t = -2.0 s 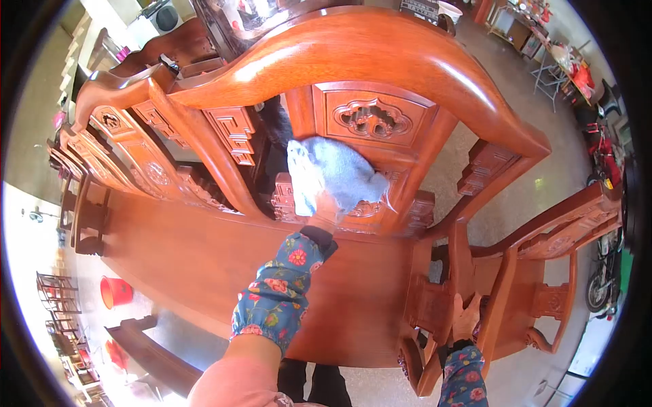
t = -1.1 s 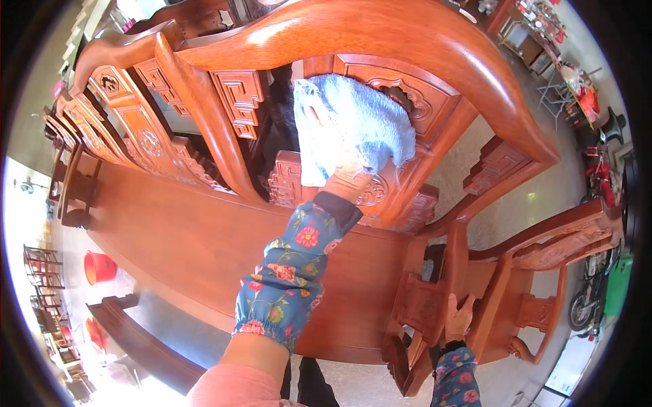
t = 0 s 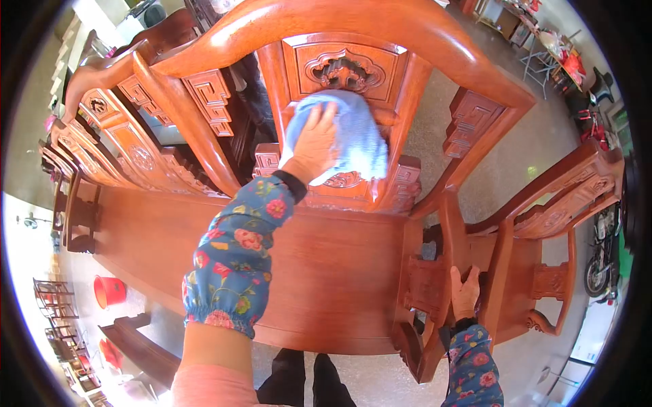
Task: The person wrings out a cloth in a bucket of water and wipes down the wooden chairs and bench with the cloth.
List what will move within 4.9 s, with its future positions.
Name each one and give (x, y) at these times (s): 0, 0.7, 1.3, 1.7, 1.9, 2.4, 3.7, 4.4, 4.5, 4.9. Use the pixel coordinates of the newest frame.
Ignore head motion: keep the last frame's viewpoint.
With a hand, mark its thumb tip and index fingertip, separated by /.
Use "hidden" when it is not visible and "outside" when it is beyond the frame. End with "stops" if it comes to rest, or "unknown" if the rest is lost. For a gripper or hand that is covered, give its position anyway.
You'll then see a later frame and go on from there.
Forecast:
blue cleaning cloth: (339, 135) (410, 148) (336, 139) (391, 136) (426, 113) (396, 165) hidden (395, 159) (393, 162) (375, 178)
left hand: (339, 145)/(337, 126) (413, 158)/(403, 129) (360, 145)/(341, 120) (406, 141)/(393, 120) (425, 114)/(411, 93) (379, 150)/(380, 127) unknown

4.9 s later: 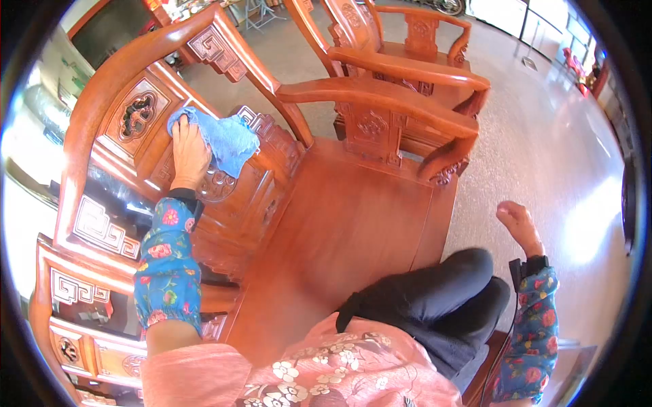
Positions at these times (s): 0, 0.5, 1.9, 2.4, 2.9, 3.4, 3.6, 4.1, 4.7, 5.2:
blue cleaning cloth: (219, 138) (222, 150) (193, 151) (161, 98) (161, 101) (202, 134) (176, 117) (128, 131) (139, 111) (130, 133)
left hand: (205, 141)/(197, 125) (205, 139)/(203, 127) (199, 161)/(184, 137) (173, 142)/(155, 127) (146, 179)/(123, 184) (150, 175)/(123, 185) (152, 178)/(124, 187) (153, 180)/(127, 187) stops
right hand: (499, 211)/(500, 204) (431, 221)/(414, 218) (212, 142)/(213, 141) (153, 97)/(152, 76) (159, 90)/(156, 82) (195, 123)/(192, 116) (169, 98)/(166, 90) (115, 130)/(107, 126) (133, 100)/(125, 93) (124, 129)/(115, 122)

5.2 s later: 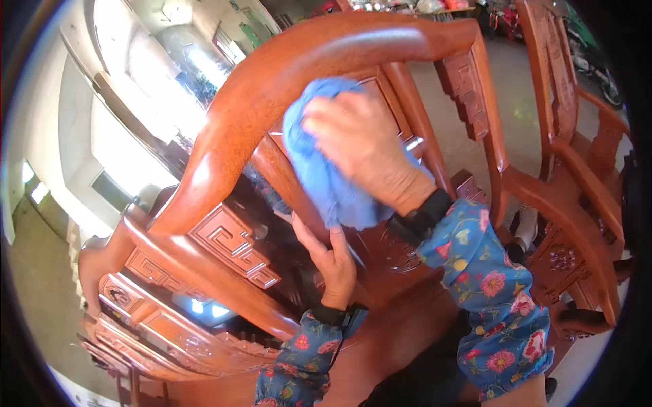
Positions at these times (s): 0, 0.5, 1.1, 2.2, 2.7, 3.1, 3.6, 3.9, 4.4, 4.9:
blue cleaning cloth: (336, 158) (413, 215) (296, 202) (358, 284) (301, 334) (189, 248) (220, 286) (192, 257) (216, 268) (246, 269)
left hand: (332, 227)/(295, 212) (318, 231)/(292, 214) (305, 241)/(293, 218) (350, 306)/(349, 291) (321, 315)/(296, 288) (193, 227)/(149, 218) (214, 266)/(172, 264) (180, 238)/(140, 239) (244, 242)/(204, 227) (273, 253)/(253, 229)
right hand: (326, 145)/(313, 127) (390, 210)/(389, 194) (300, 183)/(294, 172) (356, 259)/(352, 251) (299, 387)/(292, 383) (433, 340)/(426, 325) (536, 339)/(537, 332) (531, 344)/(530, 341) (528, 349)/(528, 346) (526, 356)/(525, 354)

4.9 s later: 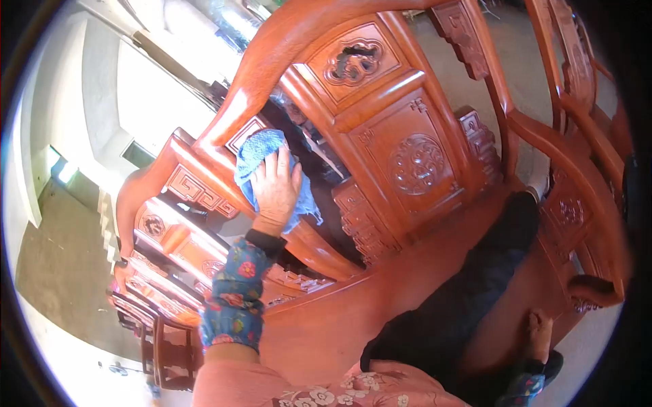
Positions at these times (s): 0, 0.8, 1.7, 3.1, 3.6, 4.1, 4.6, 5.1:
blue cleaning cloth: (273, 175) (290, 195) (295, 181) (324, 215) (348, 259) (347, 254) (359, 268) (351, 259)
left hand: (297, 163)/(281, 140) (301, 200)/(305, 185) (315, 181)/(309, 179) (323, 224)/(321, 220) (358, 273)/(353, 262) (347, 265)/(342, 254) (365, 274)/(350, 260) (357, 271)/(354, 264)

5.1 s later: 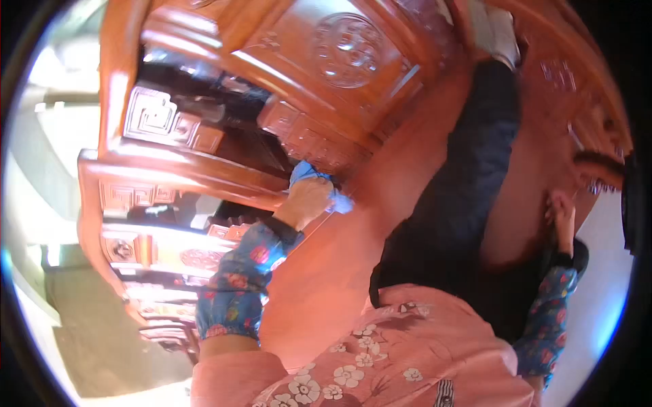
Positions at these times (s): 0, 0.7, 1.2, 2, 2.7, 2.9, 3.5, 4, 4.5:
blue cleaning cloth: (318, 185) (291, 96) (296, 102) (262, 106) (302, 162) (284, 169) (307, 141) (307, 159) (311, 150)
left hand: (329, 195)/(323, 189) (278, 94)/(270, 93) (282, 105)/(271, 93) (262, 88)/(271, 83) (292, 173)/(282, 158) (277, 173)/(257, 157) (294, 137)/(280, 127) (317, 168)/(281, 152) (304, 145)/(288, 138)

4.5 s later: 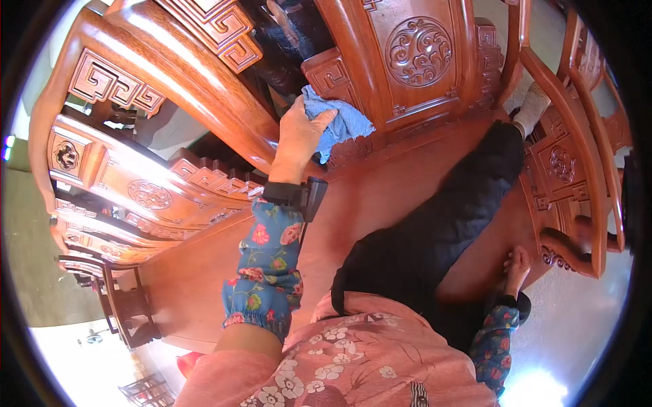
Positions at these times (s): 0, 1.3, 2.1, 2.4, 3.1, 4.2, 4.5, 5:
blue cleaning cloth: (336, 120) (344, 133) (335, 171) (330, 140) (330, 163) (351, 169) (334, 166) (329, 152)
left hand: (334, 112)/(317, 98) (342, 128)/(330, 114) (327, 178)/(323, 160) (342, 144)/(327, 125) (335, 177)/(323, 151) (359, 191)/(341, 153) (338, 176)/(329, 159) (322, 137)/(322, 138)

